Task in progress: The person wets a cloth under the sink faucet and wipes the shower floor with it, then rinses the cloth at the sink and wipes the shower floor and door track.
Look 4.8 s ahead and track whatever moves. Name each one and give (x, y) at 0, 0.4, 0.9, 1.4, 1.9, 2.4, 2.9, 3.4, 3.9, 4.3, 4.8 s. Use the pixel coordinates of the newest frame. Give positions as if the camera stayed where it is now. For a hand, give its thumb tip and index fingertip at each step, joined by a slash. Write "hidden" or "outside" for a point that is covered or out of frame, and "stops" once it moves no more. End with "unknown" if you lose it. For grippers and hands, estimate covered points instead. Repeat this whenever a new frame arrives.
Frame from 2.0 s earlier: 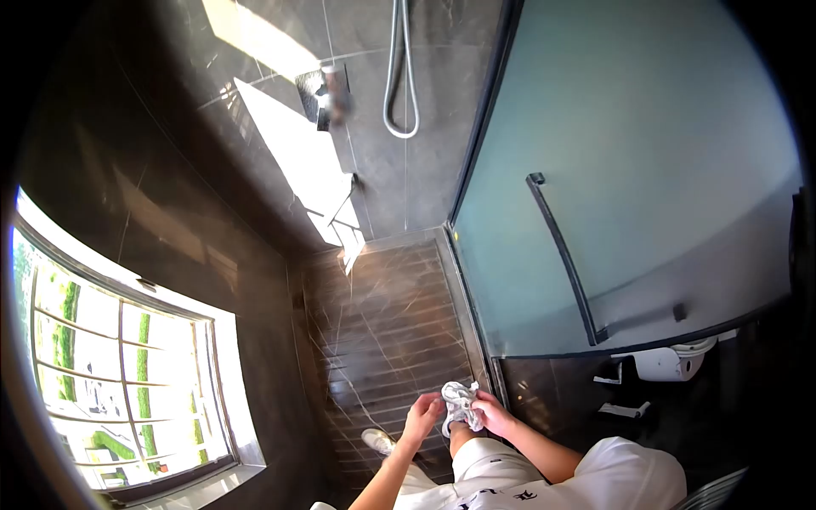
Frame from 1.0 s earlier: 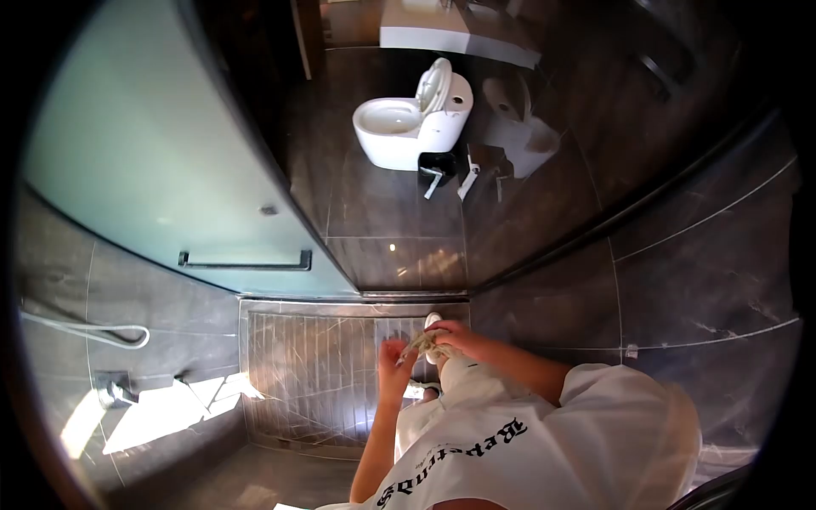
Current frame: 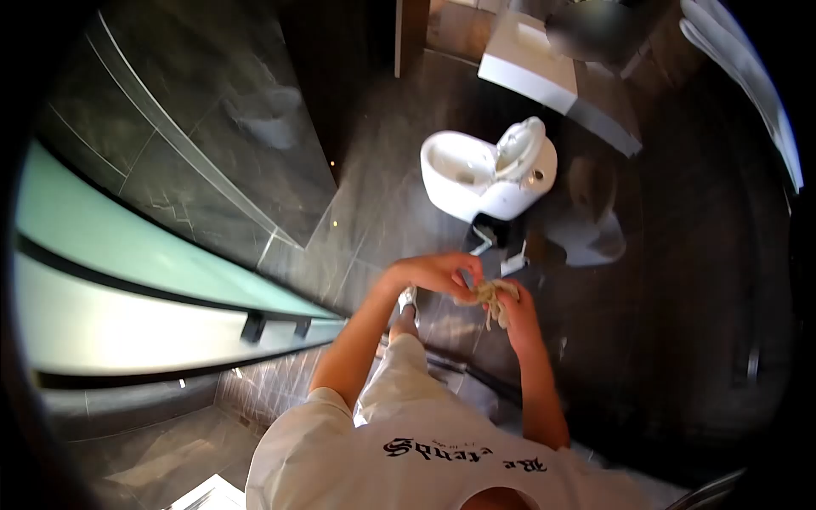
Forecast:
small gray-white cloth: (492, 297) (436, 152) (410, 95) (416, 44) (430, 8) (472, 3) (520, 14) (538, 35) (543, 43) stops
left hand: (471, 302)/(475, 289) (419, 144)/(427, 132) (404, 94)/(401, 92) (407, 44)/(406, 45) (428, 8)/(428, 12) (471, 4)/(474, 8) (521, 12)/(522, 16) (542, 35)/(543, 38) (547, 42)/(547, 46) stops
right hand: (496, 290)/(489, 283) (444, 150)/(441, 150) (413, 95)/(411, 96) (424, 41)/(423, 38) (437, 4)/(440, 4) outside/(479, 2) (522, 15)/(527, 18) (566, 28)/(572, 29) stops

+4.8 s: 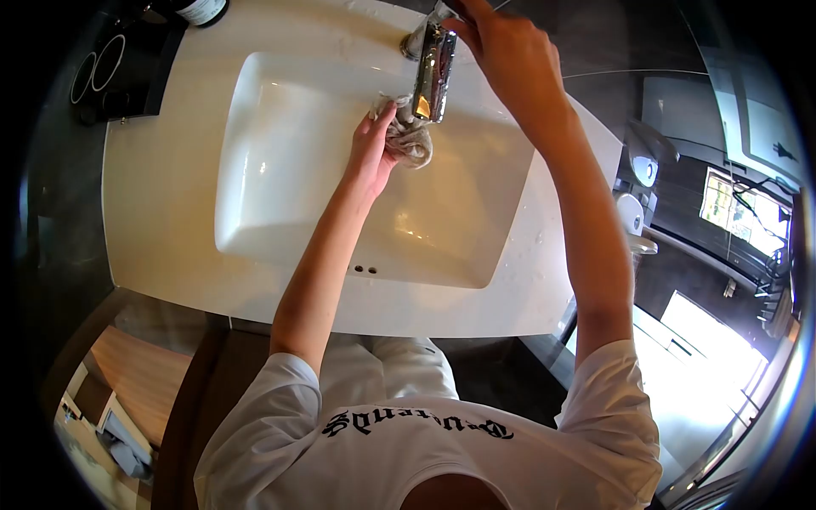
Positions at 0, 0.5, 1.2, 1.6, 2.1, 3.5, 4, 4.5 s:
small gray-white cloth: (407, 134) (405, 121) (401, 142) (407, 135) (397, 117) (407, 118) (376, 130) (396, 123)
chrome faucet lever: (456, 8) (508, 44) stops
left hand: (392, 105)/(398, 106) (384, 91)/(395, 88) (396, 109)/(405, 122) (390, 120)/(392, 133) (402, 110)/(396, 111) (397, 105)/(394, 113) (386, 109)/(379, 111) (378, 111)/(382, 117)
right hand: (457, 21)/(468, 3) (500, 95)/(491, 93) (405, 110)/(414, 109) (433, 118)/(421, 118) (404, 108)/(403, 113) (408, 106)/(403, 107) (381, 126)/(378, 131) (419, 113)/(415, 114)

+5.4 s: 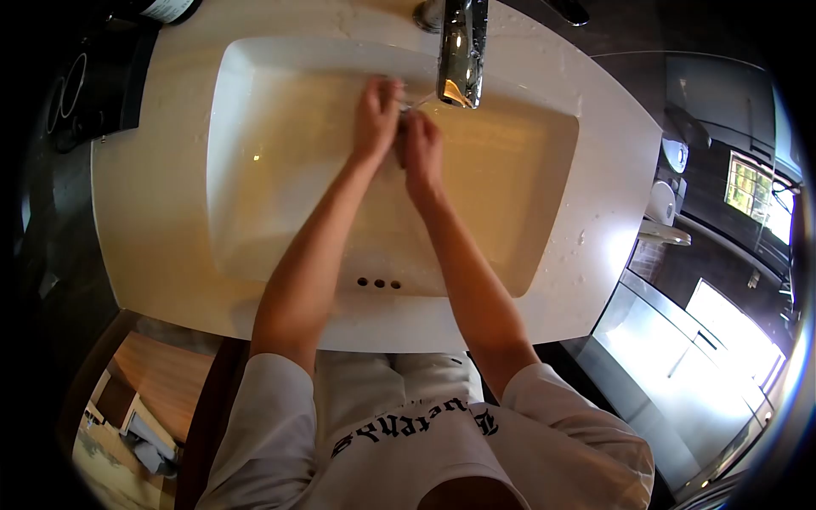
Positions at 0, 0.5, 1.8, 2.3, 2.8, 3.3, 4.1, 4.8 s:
small gray-white cloth: (402, 122) (411, 115) (407, 127) (411, 133) (396, 116) (423, 117) (401, 113) (420, 115)
left hand: (402, 85)/(396, 91) (382, 93)/(382, 100) (410, 98)/(402, 120) (414, 101)/(404, 112) (398, 87)/(392, 101) (429, 104)/(421, 119) (378, 95)/(385, 85) (401, 94)/(422, 92)
right hand: (414, 112)/(406, 129) (444, 91)/(436, 100) (413, 102)/(409, 101) (419, 113)/(416, 126) (401, 120)/(399, 128) (442, 92)/(431, 103) (444, 91)/(426, 97) (493, 100)/(487, 90)

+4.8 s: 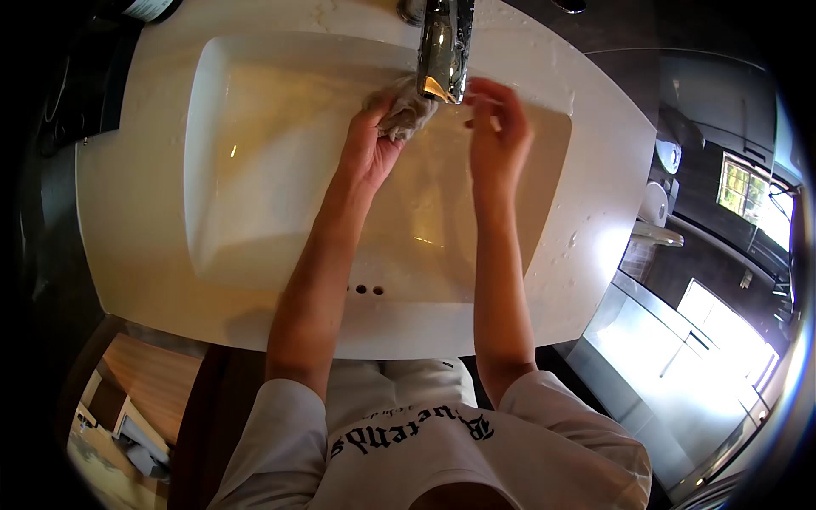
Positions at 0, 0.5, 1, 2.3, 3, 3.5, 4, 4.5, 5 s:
small gray-white cloth: (404, 112) (411, 113) (414, 128) (437, 194) (499, 216) (613, 346) (618, 419) (647, 395) (671, 366)
chrome faucet lever: (570, 5) (534, 14) outside outside outside outside outside outside hidden
left hand: (384, 91)/(406, 89) (384, 81)/(418, 85) (400, 87)/(416, 109) (390, 221)/(386, 200) (373, 218)/(377, 177) (590, 300)/(586, 284) (616, 426)/(613, 413) (649, 396)/(651, 388) (671, 364)/(672, 358)
right hand: (481, 97)/(475, 86) outside (464, 112)/(443, 107) (456, 172)/(435, 186) (466, 228)/(489, 214) (625, 343)/(623, 334) (617, 424)/(621, 414) (650, 400)/(646, 393) (673, 369)/(670, 366)

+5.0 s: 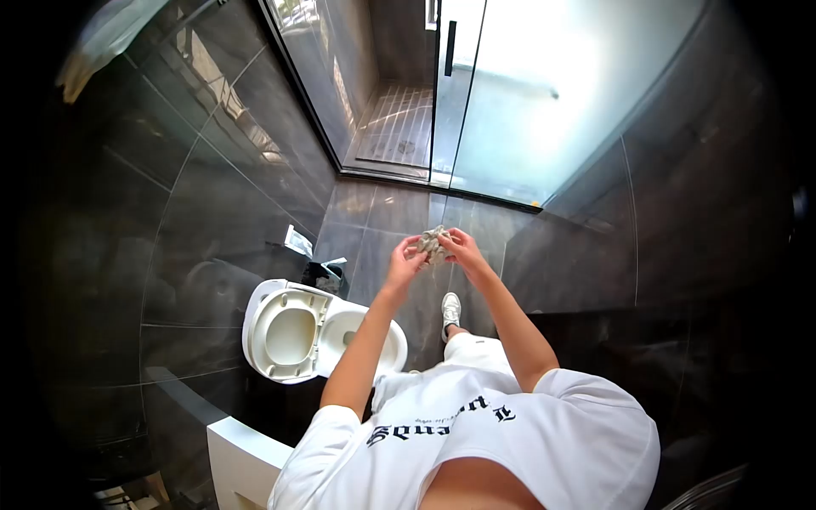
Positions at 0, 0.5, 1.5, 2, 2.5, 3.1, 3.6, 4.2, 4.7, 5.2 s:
small gray-white cloth: (433, 244) (407, 143) (403, 83) (407, 76) (416, 104) (423, 114) (425, 112) (431, 88) (429, 97) (429, 90)
left hand: (425, 254)/(421, 239) (402, 149)/(398, 145) (398, 87)/(398, 85) (402, 80)/(403, 79) (408, 104)/(409, 97) (404, 117)/(414, 109) (410, 115)/(420, 107) unknown
right hand: (438, 239)/(438, 239) (410, 137)/(412, 139) (401, 83)/(406, 82) (403, 73)/(409, 73) (419, 105)/(419, 101) (426, 117)/(424, 114) (427, 115)/(426, 113) (433, 89)/(432, 89) (431, 101)/(430, 99) (432, 91)/(431, 91)

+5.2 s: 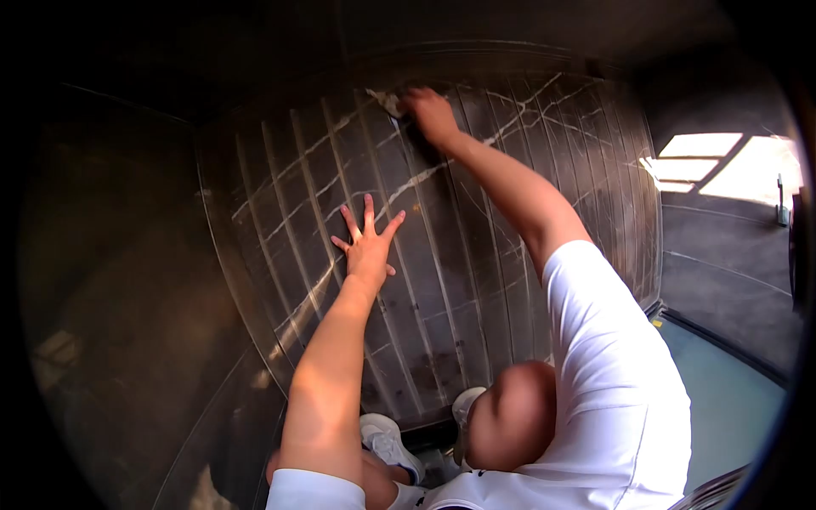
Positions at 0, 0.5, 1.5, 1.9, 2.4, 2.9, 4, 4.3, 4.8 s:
small gray-white cloth: (391, 103) (442, 251) (468, 350) (467, 356) (472, 373) (473, 381) (510, 308) (560, 276) (572, 245)
left hand: (386, 272)/(402, 214) (387, 276)/(405, 219) (426, 380)/(442, 340) (430, 391)/(446, 353) (420, 391)/(443, 354) (399, 396)/(420, 359) (362, 342)/(368, 289) (345, 332)/(349, 274) (350, 332)/(357, 269)
right hand: (411, 108)/(403, 105) (459, 271)/(453, 263) (482, 365)/(477, 360) (480, 365)/(476, 360) (487, 385)/(482, 381) (488, 394)/(482, 390) (526, 312)/(518, 307) (579, 278)/(570, 269) (577, 247)/(579, 228)

